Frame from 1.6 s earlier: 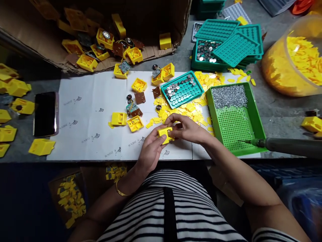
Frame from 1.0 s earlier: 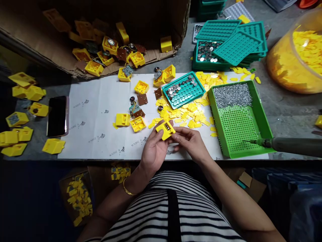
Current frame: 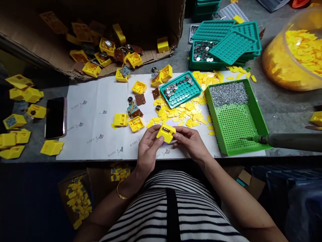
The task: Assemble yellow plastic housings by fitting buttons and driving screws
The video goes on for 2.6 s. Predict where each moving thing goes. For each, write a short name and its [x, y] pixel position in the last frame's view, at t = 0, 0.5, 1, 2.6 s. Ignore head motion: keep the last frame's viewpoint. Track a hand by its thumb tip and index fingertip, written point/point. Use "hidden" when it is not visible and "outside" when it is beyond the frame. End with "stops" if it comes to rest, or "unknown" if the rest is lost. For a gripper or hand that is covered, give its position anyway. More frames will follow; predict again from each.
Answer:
yellow plastic housing: [167, 133] [162, 144] [157, 139] [188, 153]
electric screwdriver: [289, 141] [289, 141] [289, 141] outside
left hand: [164, 136]/[160, 125] [165, 146]/[162, 134] [156, 136]/[155, 130] [188, 146]/[188, 142]
right hand: [172, 134]/[168, 129] [171, 137]/[167, 136] [171, 149]/[169, 141] [310, 157]/[319, 125]

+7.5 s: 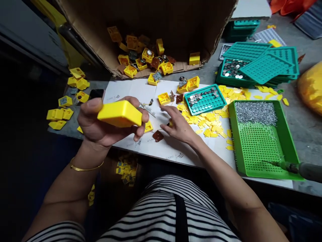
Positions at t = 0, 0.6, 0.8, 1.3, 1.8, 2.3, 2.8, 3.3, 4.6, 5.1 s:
yellow plastic housing: [120, 114] [183, 157] [180, 157] [178, 153] [187, 151] [193, 153] [195, 154] [193, 159] [190, 159] [191, 155]
small wired circuit board: [147, 109] [198, 154] [192, 150] [192, 150] [191, 141] [195, 140] [200, 145] [200, 147] [205, 150] [194, 164]
small round buzzer: [158, 104] [158, 104] [158, 104] [198, 151] [187, 157] [189, 156] [188, 159] [188, 163] [185, 162] [187, 156]
left hand: [106, 99]/[138, 107] [184, 168]/[191, 152] [180, 166]/[183, 145] [175, 160]/[179, 143] [191, 160]/[185, 145] [193, 165]/[191, 146] [197, 162]/[190, 147] [200, 164]/[195, 153] [195, 156]/[192, 151] [186, 151]/[192, 144]
right hand: [165, 123]/[160, 110] [203, 154]/[195, 140] [213, 154]/[207, 143] [202, 153]/[198, 149] [193, 159]/[192, 154] [194, 157]/[192, 155] [196, 161]/[191, 156] [200, 151]/[195, 141] [199, 155]/[203, 141] [196, 165]/[193, 165]

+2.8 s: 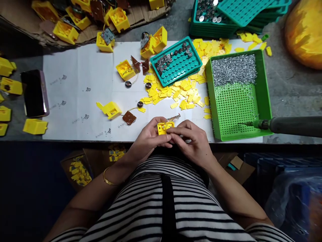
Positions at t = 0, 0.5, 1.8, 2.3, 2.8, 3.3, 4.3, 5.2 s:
yellow plastic housing: [166, 128] [164, 134] [164, 134] [165, 130] [165, 131] [163, 134] [165, 134] [167, 136]
small wired circuit board: [174, 118] [175, 120] [178, 122] [167, 139] [168, 143] [167, 144] [168, 140] [167, 139]
left hand: [172, 136]/[166, 121] [174, 137]/[172, 127] [172, 130]/[171, 125] [162, 127]/[169, 118] [168, 131]/[171, 122] [167, 138]/[171, 125] [164, 139]/[171, 122] [170, 141]/[175, 125]
right hand: [172, 135]/[166, 131] [175, 123]/[171, 114] [172, 129]/[178, 111] [172, 139]/[168, 140] [175, 144]/[170, 147] [173, 146]/[168, 144] [175, 143]/[166, 136] [172, 137]/[169, 138]

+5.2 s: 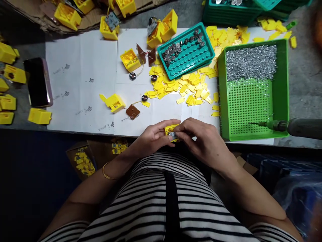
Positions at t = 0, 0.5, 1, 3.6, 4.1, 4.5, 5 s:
yellow plastic housing: [172, 132] [170, 130] [190, 134] [204, 130] [201, 130] [186, 128] [175, 126]
electric screwdriver: [299, 127] [299, 127] hidden hidden outside outside outside
small wired circuit board: [173, 136] [183, 135] [191, 134] [205, 130] [201, 130] hidden hidden
left hand: [175, 138]/[181, 122] [178, 135]/[181, 122] [195, 134]/[196, 124] [214, 132]/[212, 129] [197, 118]/[205, 121] [185, 124]/[193, 117] [177, 127]/[179, 113]

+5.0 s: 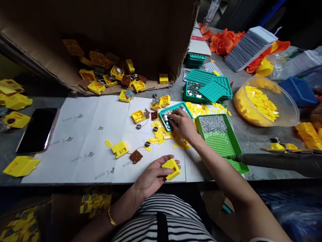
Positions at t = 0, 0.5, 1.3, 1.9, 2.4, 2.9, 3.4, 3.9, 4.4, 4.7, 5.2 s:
yellow plastic housing: [171, 169] [168, 167] [168, 168] [164, 163] [158, 153] [161, 155] [159, 153] [158, 156] [159, 154] [160, 156] [161, 158]
left hand: [173, 170]/[172, 156] [171, 169]/[171, 155] [170, 165]/[170, 155] [166, 160]/[166, 153] [159, 149]/[157, 144] [163, 154]/[159, 147] [158, 151]/[159, 145] [160, 151]/[159, 147] [159, 150]/[160, 145] [161, 152]/[161, 147] [165, 158]/[165, 150]
right hand: [170, 117]/[167, 117] [175, 118]/[172, 118] [173, 115]/[170, 113] [173, 115]/[172, 113] [164, 152]/[163, 150] [167, 154]/[166, 155] [173, 133]/[173, 133] [172, 124]/[169, 124] [168, 151]/[167, 146] [167, 154]/[165, 153] [166, 159]/[167, 154]

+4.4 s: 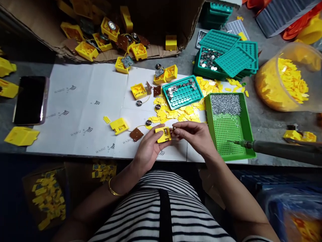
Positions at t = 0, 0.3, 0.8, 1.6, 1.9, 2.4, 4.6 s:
yellow plastic housing: [163, 134] [164, 136] [165, 138] [170, 141] [164, 148] [165, 148] [180, 152]
electric screwdriver: [284, 150] [284, 150] [284, 150] [284, 150] [284, 150] [284, 150] outside
flat yellow battery cover: hidden hidden hidden hidden [180, 128] [180, 130] [183, 152]
left hand: [163, 130]/[164, 125] [165, 132]/[165, 127] [170, 139]/[170, 131] [170, 139]/[169, 130] [168, 149]/[166, 138] [168, 143]/[165, 139] [182, 143]/[185, 142]
right hand: [174, 131]/[172, 126] [172, 135]/[169, 134] [170, 140]/[172, 135] [175, 145]/[172, 133] [184, 130]/[180, 126] [181, 131]/[179, 130] [284, 158]/[292, 135]

